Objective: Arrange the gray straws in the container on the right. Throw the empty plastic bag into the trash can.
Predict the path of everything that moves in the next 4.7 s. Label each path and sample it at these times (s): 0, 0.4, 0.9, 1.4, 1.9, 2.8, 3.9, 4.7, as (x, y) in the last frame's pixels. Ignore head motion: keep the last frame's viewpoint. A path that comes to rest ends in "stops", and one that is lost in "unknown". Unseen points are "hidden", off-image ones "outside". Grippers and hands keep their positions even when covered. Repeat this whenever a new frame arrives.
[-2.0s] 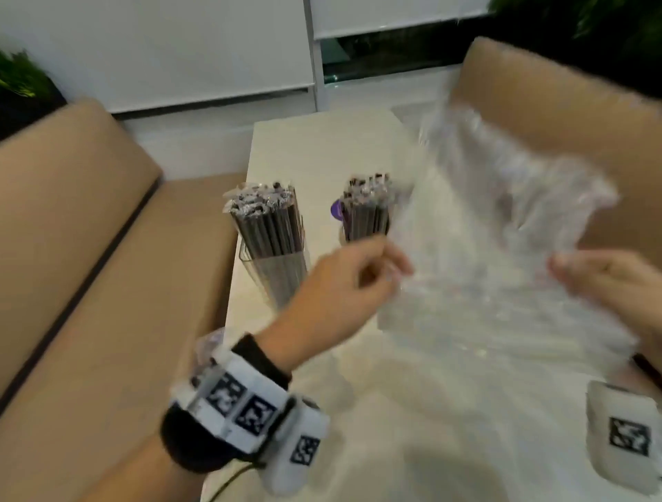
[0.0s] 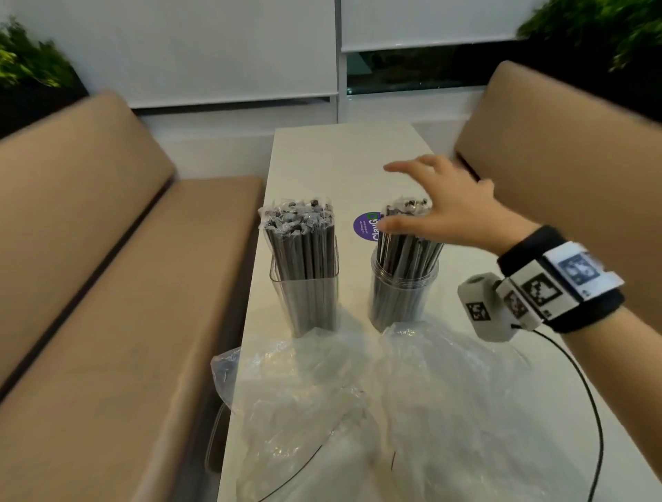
clear plastic bag: (465, 414) (465, 414) (465, 414) (465, 414) (465, 414) (465, 414) (465, 414) (513, 418)

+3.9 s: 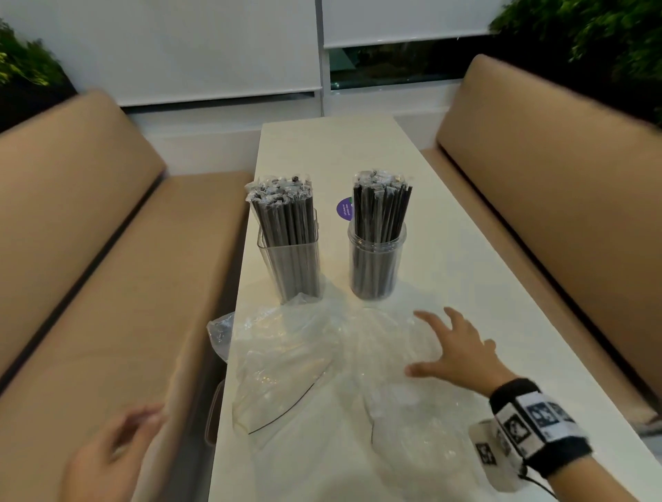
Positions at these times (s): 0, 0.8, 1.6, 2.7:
clear plastic bag: (416, 398) (427, 292) (293, 330) (331, 311)
clear plastic bag with a thin black strip: (284, 360) (284, 360) (272, 390) (312, 362)

